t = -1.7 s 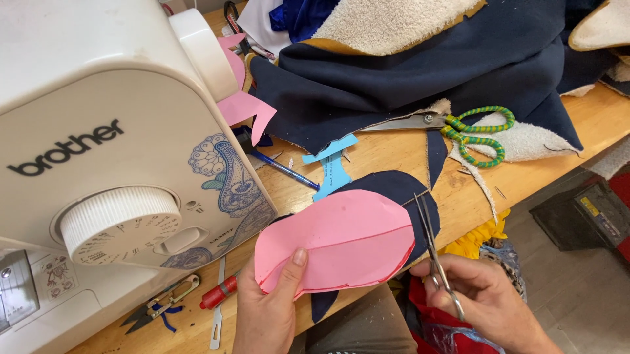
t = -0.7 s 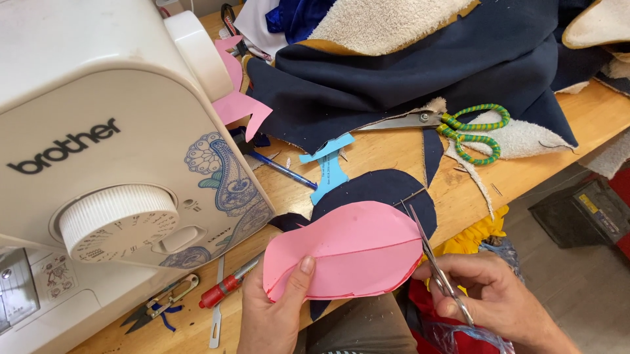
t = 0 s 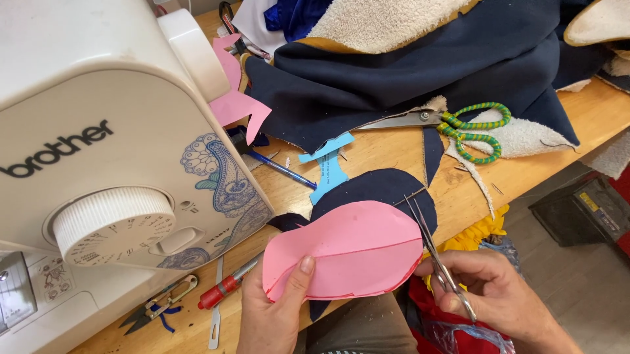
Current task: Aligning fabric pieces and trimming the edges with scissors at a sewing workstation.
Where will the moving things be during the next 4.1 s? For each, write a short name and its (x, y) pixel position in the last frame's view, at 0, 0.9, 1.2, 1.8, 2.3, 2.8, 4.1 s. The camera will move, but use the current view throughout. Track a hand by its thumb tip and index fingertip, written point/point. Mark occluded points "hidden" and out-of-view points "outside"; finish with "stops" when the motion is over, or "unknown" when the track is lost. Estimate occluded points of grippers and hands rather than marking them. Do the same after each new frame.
pink oval paper pattern: (343, 251) (341, 250) (335, 241) (336, 243) (392, 218) (376, 217) (379, 222)
small silver scissors: (435, 259) (433, 252) (431, 268) (419, 263) (498, 198) (454, 190) (450, 191)
left hand: (308, 254)/(307, 242) (307, 256)/(306, 242) (302, 250)/(294, 234) (305, 252)/(296, 236) (353, 248)/(351, 228) (314, 263)/(317, 246) (329, 273)/(334, 257)
right hand: (437, 296)/(419, 272) (433, 290)/(418, 266) (427, 304)/(403, 275) (418, 293)/(406, 267) (443, 217)/(470, 194) (419, 215)/(438, 193) (425, 219)/(436, 190)

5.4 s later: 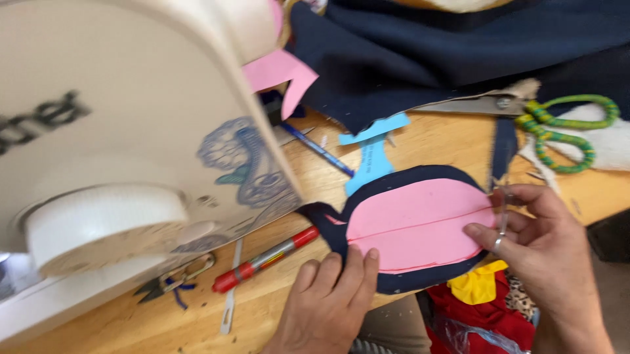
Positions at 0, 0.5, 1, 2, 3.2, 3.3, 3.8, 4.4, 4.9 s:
pink oval paper pattern: (421, 225) (423, 223) (418, 219) (418, 220) (492, 341) (488, 320) (453, 305) (434, 341) (385, 344)
small silver scissors: (503, 214) (493, 259) (497, 262) (533, 222) outside outside outside outside (468, 320)
left hand: (360, 284)/(376, 253) (387, 252)/(383, 255) (388, 276)/(384, 243) (396, 270)/(391, 240) outside/(514, 271) outside/(476, 241) (426, 325)/(411, 240) (442, 351)/(434, 340) (397, 296)/(396, 318)
right hand: (474, 232)/(501, 198) (478, 248)/(496, 230) (479, 251)/(504, 231) (497, 222)/(510, 205) (553, 332)/(612, 321) (568, 317)/(627, 311) (560, 288)/(621, 294) (489, 316)/(534, 295) outside/(425, 306)

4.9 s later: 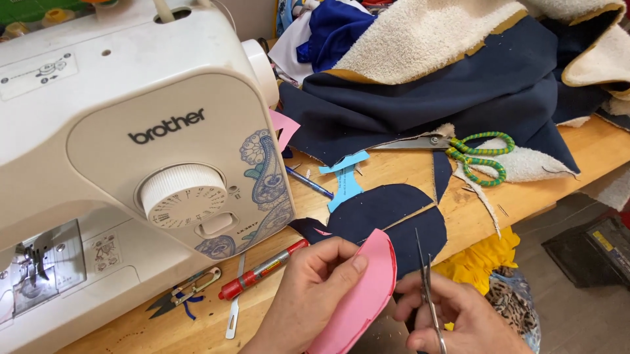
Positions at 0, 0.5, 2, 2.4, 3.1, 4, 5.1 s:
pink oval paper pattern: (360, 295) (367, 299) (364, 308) (365, 303) (365, 305) (356, 310) (348, 317)
small silver scissors: (428, 292) (414, 302) (406, 309) (407, 308) (406, 304) (409, 308) (423, 311)
left hand: (365, 257)/(366, 275) (373, 267)/(373, 279) (380, 262)/(386, 273) (377, 257)/(384, 268) (376, 260)/(384, 271) (377, 262)/(376, 282) (379, 272)/(379, 293)
right hand: (409, 342)/(397, 290) (406, 345)/(404, 325) (395, 347)/(407, 334) (404, 347)/(406, 338) (397, 345)/(413, 337) (398, 349)/(407, 333) (418, 349)/(431, 338)

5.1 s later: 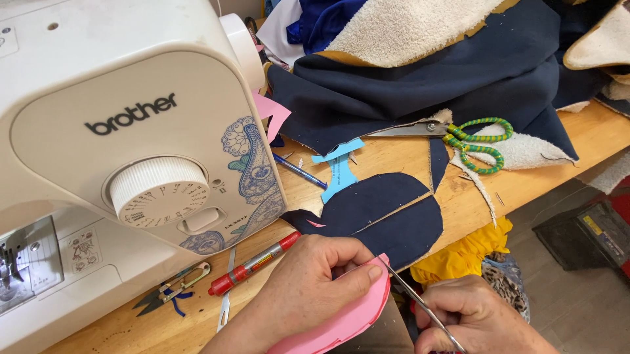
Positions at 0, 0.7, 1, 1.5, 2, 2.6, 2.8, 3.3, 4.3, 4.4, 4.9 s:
pink oval paper pattern: (345, 315) (352, 318) (360, 307) (381, 304) (383, 273) (373, 277) (370, 248) (380, 217) (386, 220) stops
small silver scissors: (421, 305) (425, 303) (481, 265) (464, 256) (490, 260) (487, 250) (500, 254) (454, 266) (448, 254) (446, 254) (439, 253)
left hand: (377, 268)/(377, 289) (383, 273)/(380, 293) (384, 255)/(387, 271) (390, 257)/(396, 241) (382, 263)/(370, 257) (387, 252)/(369, 255) (378, 215)/(359, 226) (383, 185)/(358, 191) (390, 189)/(372, 202) (391, 191)/(377, 207) (392, 189)/(383, 194)
right hand: (417, 345)/(429, 332) (414, 345)/(439, 336) (437, 305)/(430, 278) (394, 282)/(420, 262) (422, 259)/(450, 250) (424, 256)/(445, 248) (438, 260)/(450, 251) (432, 253)/(439, 238) (433, 240)/(443, 234) stops

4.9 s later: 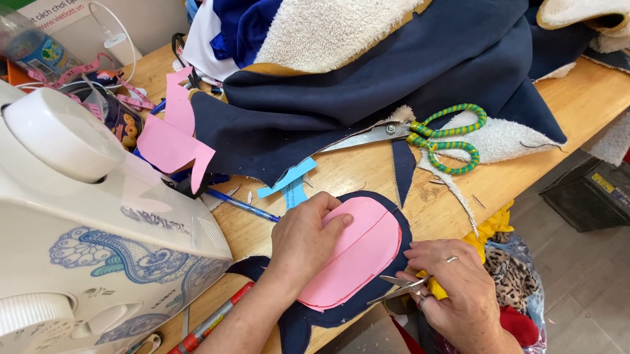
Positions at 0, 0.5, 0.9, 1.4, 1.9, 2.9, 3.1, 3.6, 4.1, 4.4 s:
pink oval paper pattern: (349, 253) (352, 252) (349, 253) (339, 253) (342, 250) (336, 253) (334, 252) (329, 254) stops
small silver scissors: (407, 286) (388, 293) (387, 287) (392, 280) (397, 276) (398, 277) (385, 278) (378, 277) (381, 279) (383, 280)
left hand: (349, 214)/(341, 220) (351, 217)/(340, 217) (339, 224)/(328, 209) (288, 322)/(298, 307) (270, 311)/(276, 325) (272, 324)/(290, 293) (274, 318)/(285, 297) (275, 303)/(283, 302) (272, 303)/(282, 299) (265, 329)/(272, 299)
right hand: (400, 271)/(407, 265) (420, 276)/(400, 272) (403, 274)/(392, 260) (410, 271)/(395, 257) (414, 271)/(397, 252) (408, 274)/(394, 257) (391, 277)/(374, 255) (388, 277)/(369, 259) (391, 280)/(370, 262) (394, 277)/(369, 261)

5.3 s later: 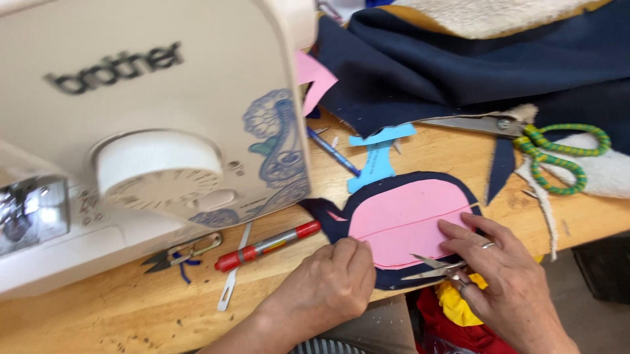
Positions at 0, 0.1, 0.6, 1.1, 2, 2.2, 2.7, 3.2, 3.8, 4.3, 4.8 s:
small silver scissors: (446, 269) (445, 271) (449, 271) (449, 268) (467, 256) (472, 259) (438, 267) (442, 273) (406, 279) stops
left hand: (350, 256)/(354, 271) (355, 258)/(355, 272) (361, 261)/(373, 247) (359, 255)/(367, 246) (356, 255)/(363, 250) (357, 256)/(364, 251) (355, 258)/(364, 251) (348, 269)/(359, 256) (336, 269)/(354, 249) (322, 223)/(333, 239) (318, 309)/(297, 321)
right hand: (457, 265)/(444, 249) (458, 267)/(443, 248) (457, 266)/(446, 249) (453, 264)/(448, 249) (447, 264)/(459, 239) (453, 257)/(471, 234) (463, 259)/(446, 243) (467, 271)/(434, 232) (422, 264)/(399, 244) stops

